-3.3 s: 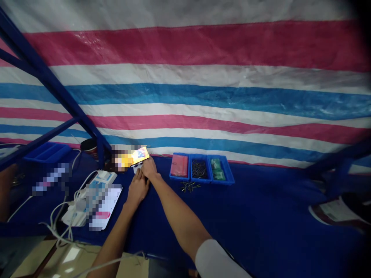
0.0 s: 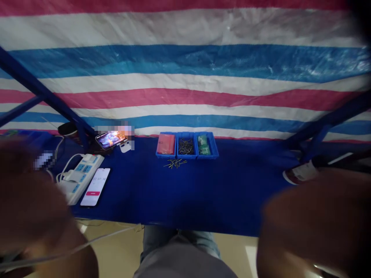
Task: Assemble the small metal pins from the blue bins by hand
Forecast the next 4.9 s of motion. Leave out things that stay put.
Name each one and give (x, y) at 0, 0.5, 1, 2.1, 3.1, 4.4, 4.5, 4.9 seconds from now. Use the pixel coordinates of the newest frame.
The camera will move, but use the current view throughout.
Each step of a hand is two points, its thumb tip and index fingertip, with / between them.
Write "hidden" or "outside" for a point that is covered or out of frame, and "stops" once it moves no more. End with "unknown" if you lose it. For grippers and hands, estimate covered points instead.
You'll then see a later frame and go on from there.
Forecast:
small metal pins: (175, 164) (180, 161) (180, 163) (186, 164) (187, 166) stops

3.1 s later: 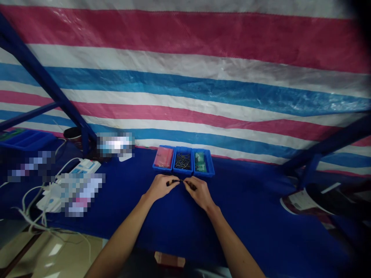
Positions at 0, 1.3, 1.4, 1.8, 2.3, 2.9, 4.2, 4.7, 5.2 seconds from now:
small metal pins: (181, 181) (180, 183) (180, 183) (179, 183) (180, 183) (181, 183) (179, 178) (178, 178) (171, 179)
left hand: (178, 183)/(180, 180) (178, 184)/(180, 184) (178, 183)/(181, 184) (179, 183)/(181, 184) (178, 183)/(177, 188) (179, 182)/(180, 184) (176, 179)/(177, 180) (176, 178)/(177, 179) (168, 173)/(168, 173)

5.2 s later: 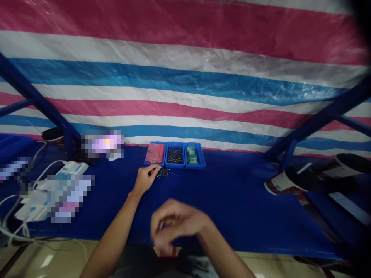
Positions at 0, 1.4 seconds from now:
left hand: (160, 168)/(161, 168) (166, 174)/(166, 173)

